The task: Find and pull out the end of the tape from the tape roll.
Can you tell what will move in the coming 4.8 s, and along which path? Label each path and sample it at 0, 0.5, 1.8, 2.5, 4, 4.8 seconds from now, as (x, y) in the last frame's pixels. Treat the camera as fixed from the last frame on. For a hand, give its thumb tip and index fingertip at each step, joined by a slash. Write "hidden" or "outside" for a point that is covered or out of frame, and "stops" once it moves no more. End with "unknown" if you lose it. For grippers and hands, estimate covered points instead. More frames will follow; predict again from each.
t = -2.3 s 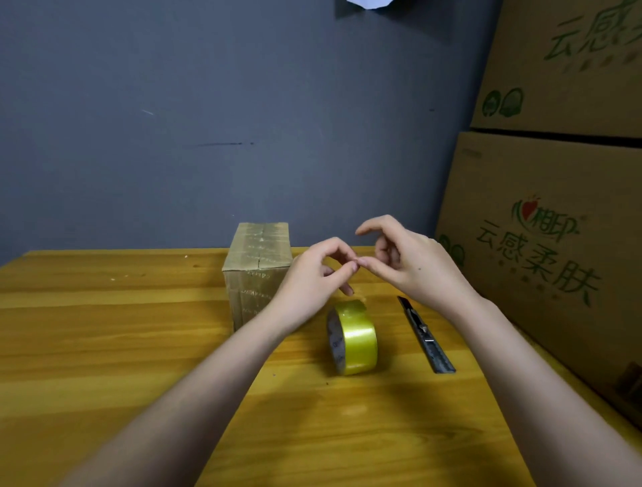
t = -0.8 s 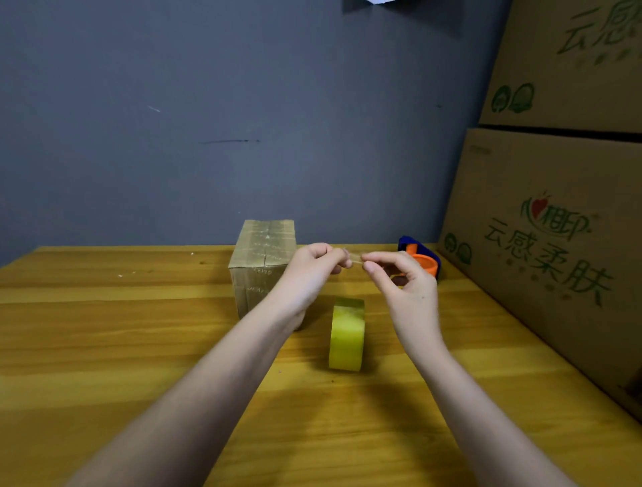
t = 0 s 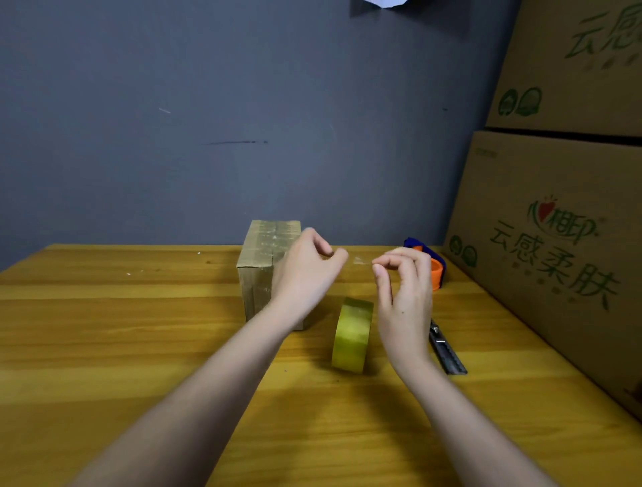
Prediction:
yellowish packing tape roll: (352, 336) (352, 336) (348, 334) (349, 306) (368, 303) (379, 294)
left hand: (345, 245)/(333, 251) (358, 264)/(360, 265) (365, 296)/(370, 310) (355, 298)/(366, 292) (396, 328)/(380, 291) (398, 304)/(391, 285)
right hand: (380, 263)/(376, 263) (375, 263)/(372, 262) (366, 262)/(367, 263) (368, 267)/(362, 265) (369, 236)/(336, 270) (415, 250)/(402, 265)

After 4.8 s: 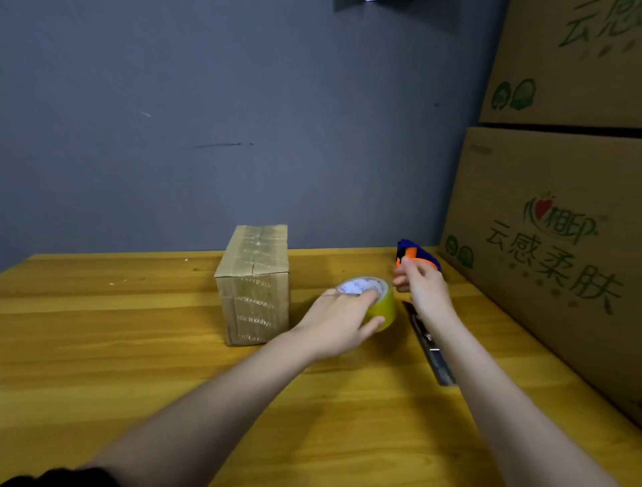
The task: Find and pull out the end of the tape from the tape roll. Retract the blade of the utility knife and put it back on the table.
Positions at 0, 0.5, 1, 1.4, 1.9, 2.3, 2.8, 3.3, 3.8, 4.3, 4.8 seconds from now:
yellowish packing tape roll: (366, 302) (371, 275) (375, 276) (370, 281) stops
black and silver utility knife: (429, 346) (429, 346) (429, 346) (438, 347) (421, 345) (350, 305) (348, 292) (350, 297) (340, 300) (342, 304) (339, 299)
left hand: (387, 312)/(380, 292) (383, 289)/(378, 277) (396, 302)/(398, 272) (433, 341)/(444, 332) (411, 324)/(413, 320) (374, 335)/(378, 313) (349, 329)/(360, 322) (346, 327)/(362, 333) (347, 342)/(362, 327) (350, 346)/(364, 330) (345, 338)/(343, 316)
right hand: (405, 254)/(392, 269) (402, 311)/(417, 292) (414, 310)/(419, 296) (438, 330)/(436, 312) (409, 335)/(421, 307) (353, 281)/(363, 261) (349, 285)/(332, 293) (347, 285)/(336, 298) (328, 314)/(323, 290) (329, 327)/(327, 291) (331, 313)/(328, 300)

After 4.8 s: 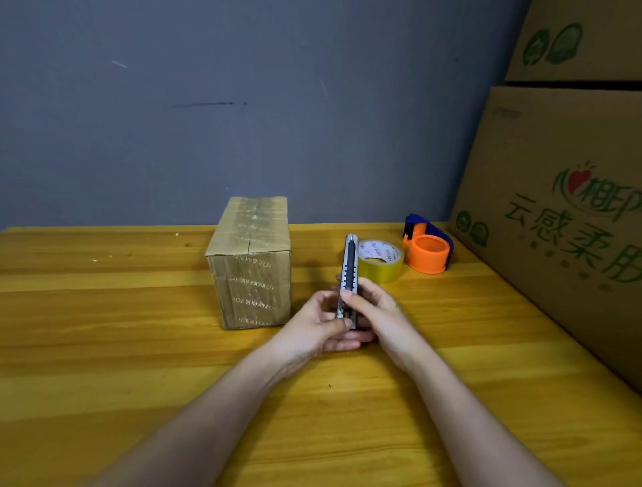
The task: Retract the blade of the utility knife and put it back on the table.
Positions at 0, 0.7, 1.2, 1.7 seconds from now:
left hand: (351, 322)/(350, 298) (350, 309)/(336, 278) (340, 298)/(332, 288) (333, 303)/(331, 291)
right hand: (337, 295)/(334, 282) (336, 286)/(343, 278) (337, 287)/(335, 280) (336, 289)/(343, 299)

